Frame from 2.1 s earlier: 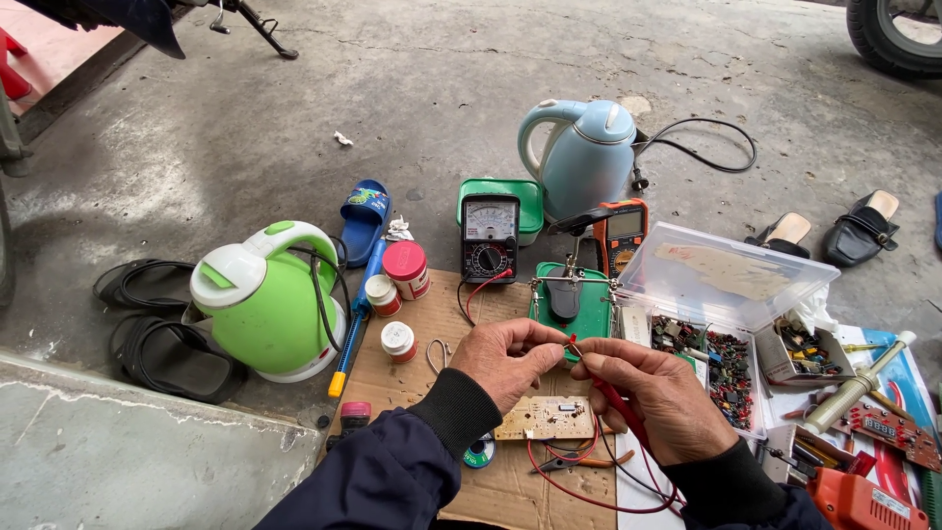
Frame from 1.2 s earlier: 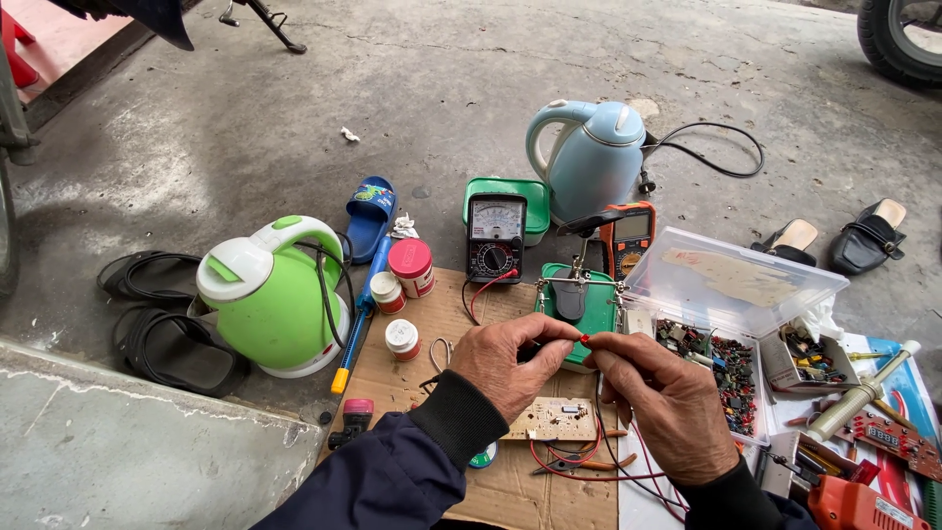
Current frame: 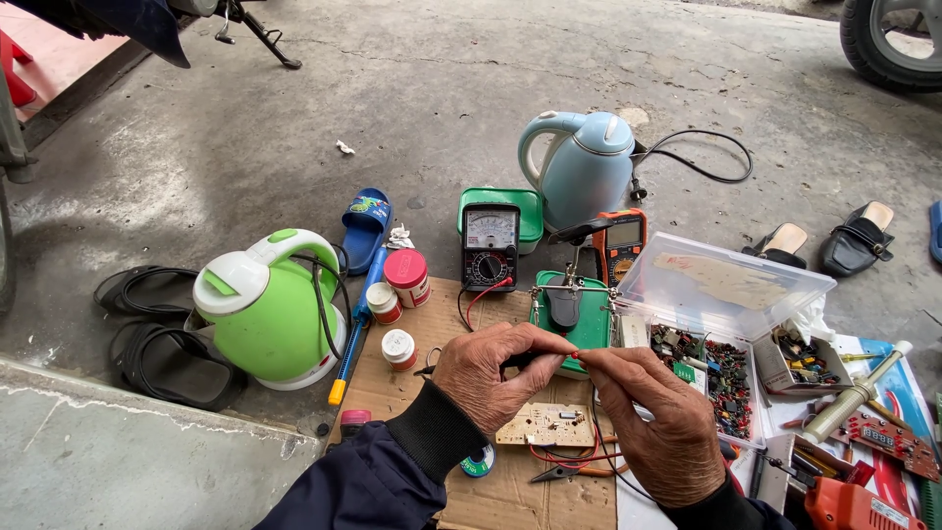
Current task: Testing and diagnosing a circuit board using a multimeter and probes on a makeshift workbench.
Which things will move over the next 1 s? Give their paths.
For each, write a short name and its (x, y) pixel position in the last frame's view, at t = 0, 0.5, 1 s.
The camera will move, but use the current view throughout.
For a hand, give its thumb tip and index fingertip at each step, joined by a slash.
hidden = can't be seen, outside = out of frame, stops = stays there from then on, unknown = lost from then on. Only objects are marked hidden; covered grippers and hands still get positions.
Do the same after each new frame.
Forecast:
black multimeter probe: (518, 359) (519, 359) (472, 331)
small red LED: (575, 355) (575, 355) (587, 338)
left hand: (557, 354)/(572, 351) (556, 354)/(571, 351) (506, 322)/(513, 315)
right hand: (594, 376)/(581, 355) (592, 377)/(580, 354) (599, 350)/(590, 342)

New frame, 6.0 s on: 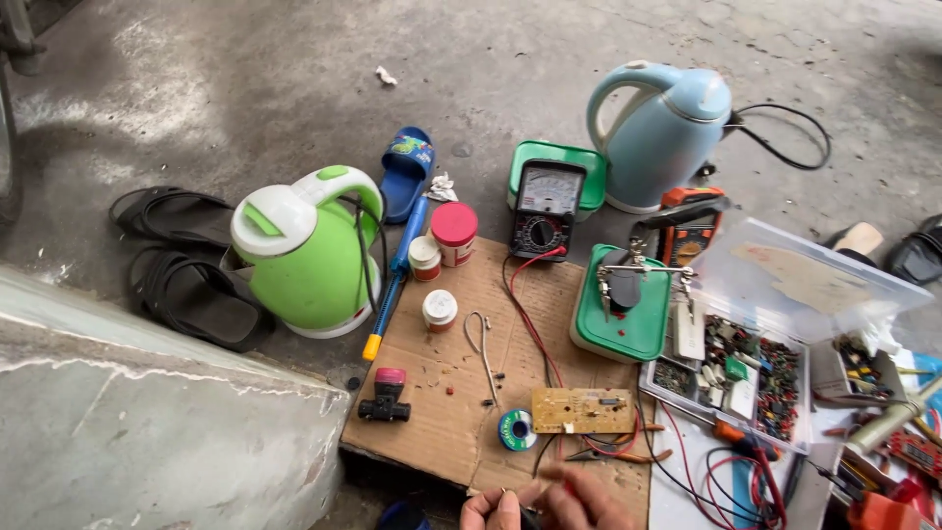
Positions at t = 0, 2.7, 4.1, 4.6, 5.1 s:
red multimeter probe: (568, 483) (634, 407) (649, 338) (675, 458) (666, 451)
black multimeter probe: (528, 518) (613, 386) (566, 443) (582, 445) hidden
left hand: (511, 495)/(504, 498) (522, 242)/(536, 256) (566, 395)/(577, 387) (620, 414)/(623, 409) (618, 416)/(616, 405)
right hand: (554, 487)/(542, 464) (617, 397)/(617, 404) (629, 330)/(628, 338) (651, 403)/(639, 406) (639, 396)/(628, 400)

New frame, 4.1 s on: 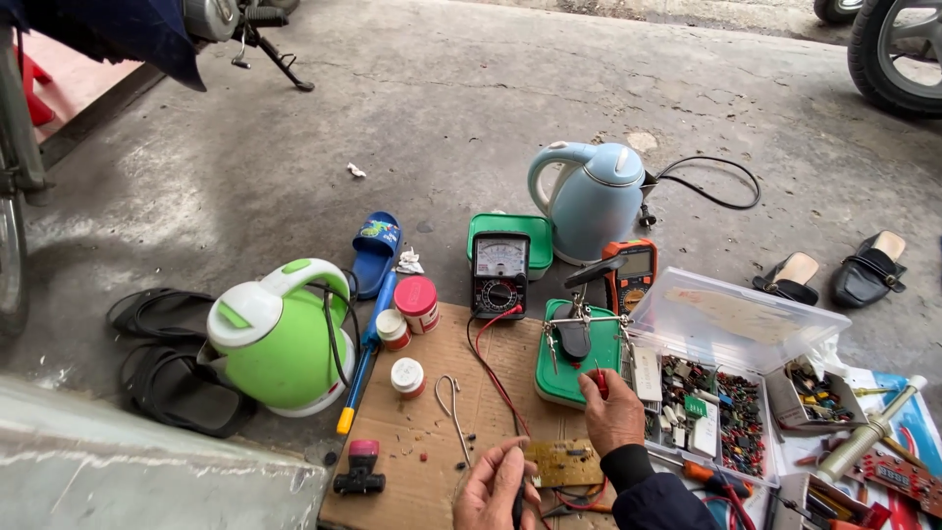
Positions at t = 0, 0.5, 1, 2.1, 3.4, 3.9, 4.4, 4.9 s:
red multimeter probe: (601, 384) (607, 501) (601, 495) (600, 505) (599, 513) stops
left hand: (515, 449)/(528, 439) (547, 462)/(554, 457) stops
right hand: (581, 379)/(582, 386) (580, 449)/(572, 453) (571, 443)/(565, 448) (566, 456)/(557, 468) stops

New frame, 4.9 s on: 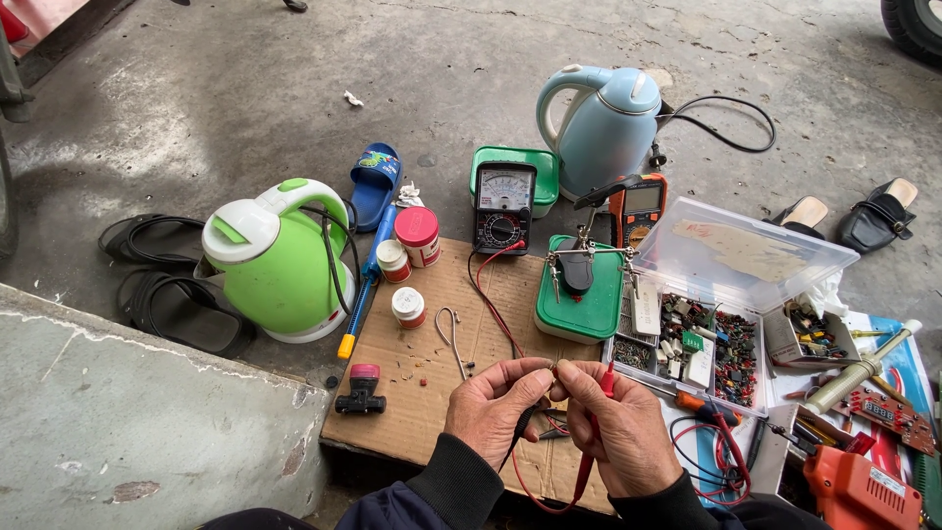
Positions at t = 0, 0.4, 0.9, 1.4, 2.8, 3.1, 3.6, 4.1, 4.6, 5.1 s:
red multimeter probe: (596, 421) (596, 421) (636, 397) (619, 385) (610, 394) (609, 395) (617, 397) stops
right hand: (565, 367)/(557, 383) (565, 367)/(557, 380) (632, 345)/(607, 322) (593, 372)/(574, 357) (579, 384)/(556, 374) (578, 385)/(556, 377) (584, 386)/(561, 377) (591, 397)/(563, 370) stops

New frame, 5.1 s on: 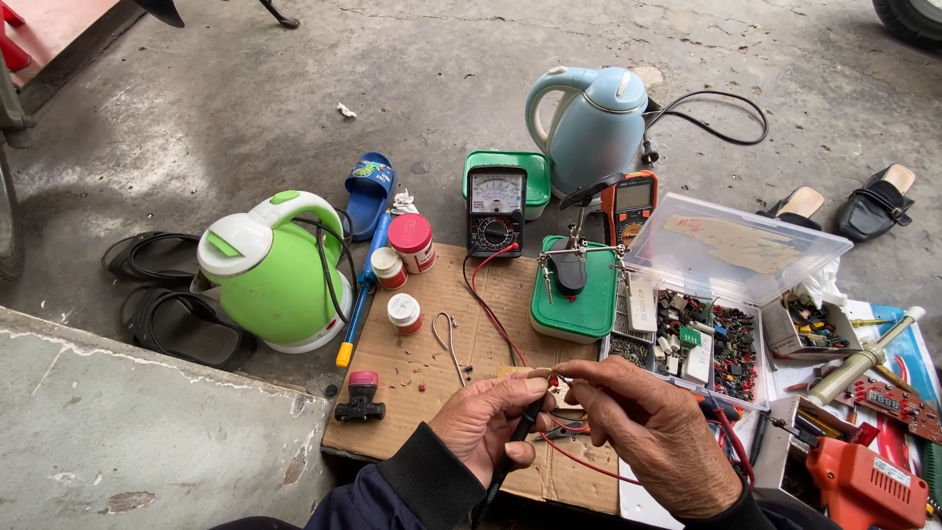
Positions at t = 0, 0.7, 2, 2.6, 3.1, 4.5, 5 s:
black multimeter probe: (525, 421) (525, 424) (519, 420) (503, 392) (500, 392) hidden hidden
right hand: (581, 395)/(555, 371) (581, 396)/(554, 376) (568, 386)/(546, 377) (572, 387)/(550, 375) (570, 388)/(545, 379) (585, 317)/(576, 308) (588, 330)/(596, 319)

